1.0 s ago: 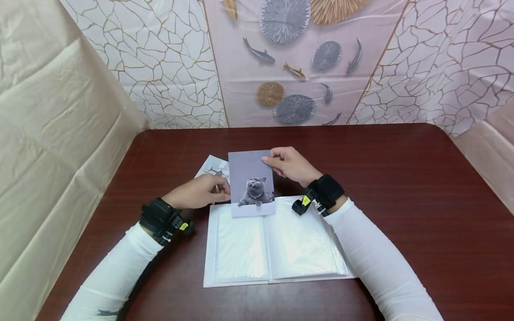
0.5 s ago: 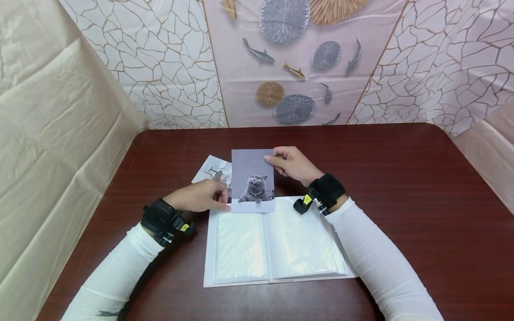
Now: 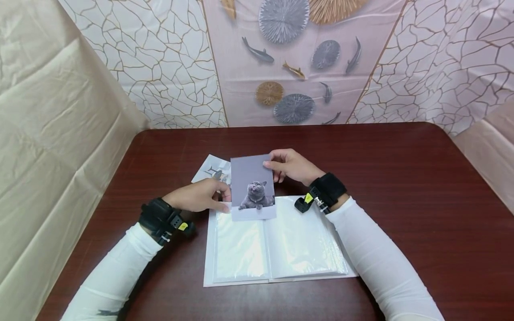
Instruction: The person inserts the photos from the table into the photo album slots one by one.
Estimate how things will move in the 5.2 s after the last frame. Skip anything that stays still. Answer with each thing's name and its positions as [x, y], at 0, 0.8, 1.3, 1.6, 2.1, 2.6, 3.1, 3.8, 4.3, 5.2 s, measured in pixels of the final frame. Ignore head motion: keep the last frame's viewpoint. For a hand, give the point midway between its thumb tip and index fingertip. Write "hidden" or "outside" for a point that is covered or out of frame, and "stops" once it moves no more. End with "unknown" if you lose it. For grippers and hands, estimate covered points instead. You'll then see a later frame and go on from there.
gray cat photo: [253, 188] [256, 177] [260, 168] [260, 168] [256, 164] [250, 161] [251, 164] [244, 167] [241, 169] [240, 172]
left hand: [235, 208] [236, 208] [240, 204] [242, 204] [232, 204] [229, 204] [230, 197] [229, 194] [229, 187] [228, 187]
right hand: [272, 167] [276, 156] [283, 151] [281, 152] [279, 148] [276, 148] [274, 146] [264, 149] [262, 150] [260, 154]

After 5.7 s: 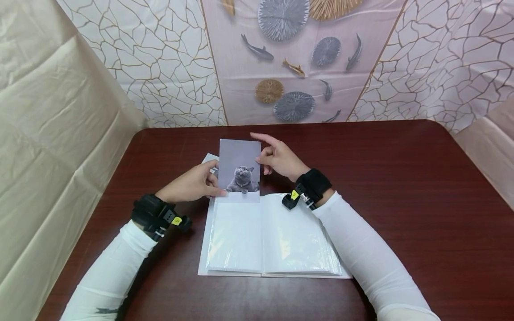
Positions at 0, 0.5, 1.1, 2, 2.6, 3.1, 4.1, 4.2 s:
gray cat photo: [239, 171] [241, 176] [241, 182] [241, 186] [240, 191] [240, 194] [240, 202] [240, 203]
left hand: [231, 183] [232, 179] [231, 173] [232, 172] [233, 174] [234, 177] [234, 181] [234, 182]
right hand: [258, 148] [260, 154] [259, 159] [259, 163] [259, 166] [258, 169] [258, 175] [258, 175]

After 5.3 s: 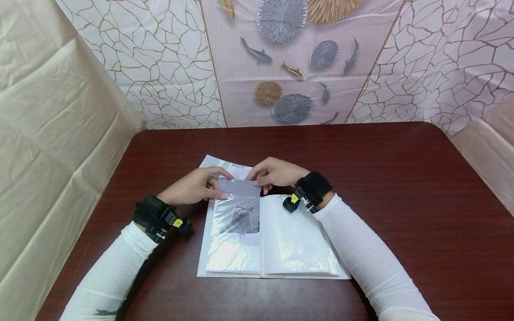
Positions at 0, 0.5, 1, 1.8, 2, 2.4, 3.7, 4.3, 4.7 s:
gray cat photo: [238, 212] [237, 217] [236, 221] [236, 228] [236, 231] [235, 234] stops
left hand: [235, 188] [235, 190] [235, 192] [235, 196] [234, 196] [234, 198] [215, 175] [206, 179] [206, 176]
right hand: [256, 183] [255, 186] [254, 189] [255, 190] [255, 188] [254, 189] [255, 189] [257, 190] [264, 190]

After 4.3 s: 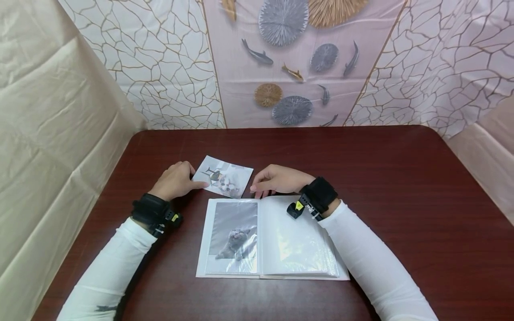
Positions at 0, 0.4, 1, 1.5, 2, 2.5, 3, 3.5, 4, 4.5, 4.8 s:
white kitten photo: [223, 177] [224, 175] [226, 170] [226, 162] [230, 160] [244, 161] [252, 163] [258, 161] [264, 160] [266, 162] [266, 167]
left hand: [205, 179] [206, 176] [211, 173] [210, 159] [213, 158] [226, 158] [234, 160] [239, 158] [245, 158] [248, 161] [248, 163]
right hand: [257, 191] [264, 191] [281, 194] [288, 194] [294, 196] [294, 196] [295, 197] [300, 198] [301, 195] stops

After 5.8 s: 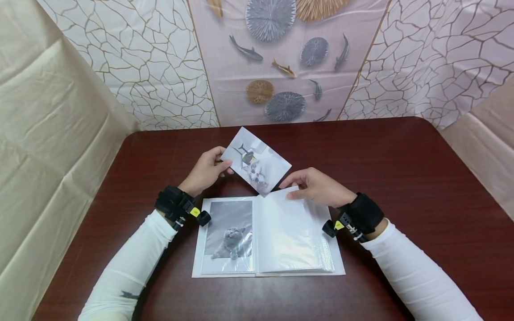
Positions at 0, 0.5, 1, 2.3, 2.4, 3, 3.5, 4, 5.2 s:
white kitten photo: [255, 161] [256, 163] [258, 158] [259, 168] [259, 169] [260, 168] [261, 170] [262, 168] [265, 172]
left hand: [238, 159] [239, 160] [240, 158] [242, 163] [243, 164] [244, 155] [247, 155] [249, 151] [254, 157]
right hand: [289, 192] [291, 194] [292, 195] [292, 177] stops

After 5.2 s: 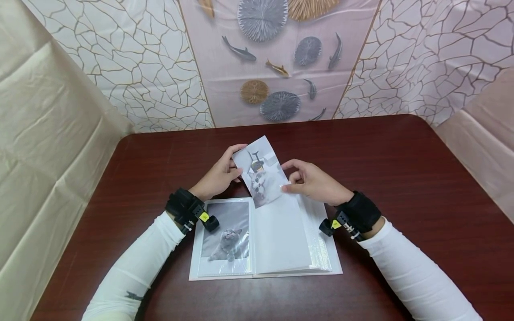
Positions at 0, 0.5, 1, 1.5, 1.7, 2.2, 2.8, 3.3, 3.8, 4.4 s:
white kitten photo: [261, 172] [261, 173] [262, 175] [265, 179] [265, 181] [267, 185] [269, 191] [270, 194] [271, 198] [272, 203]
left hand: [249, 157] [251, 157] [252, 159] [256, 161] [256, 162] [260, 167] [262, 170] [263, 173] [264, 176] [265, 179]

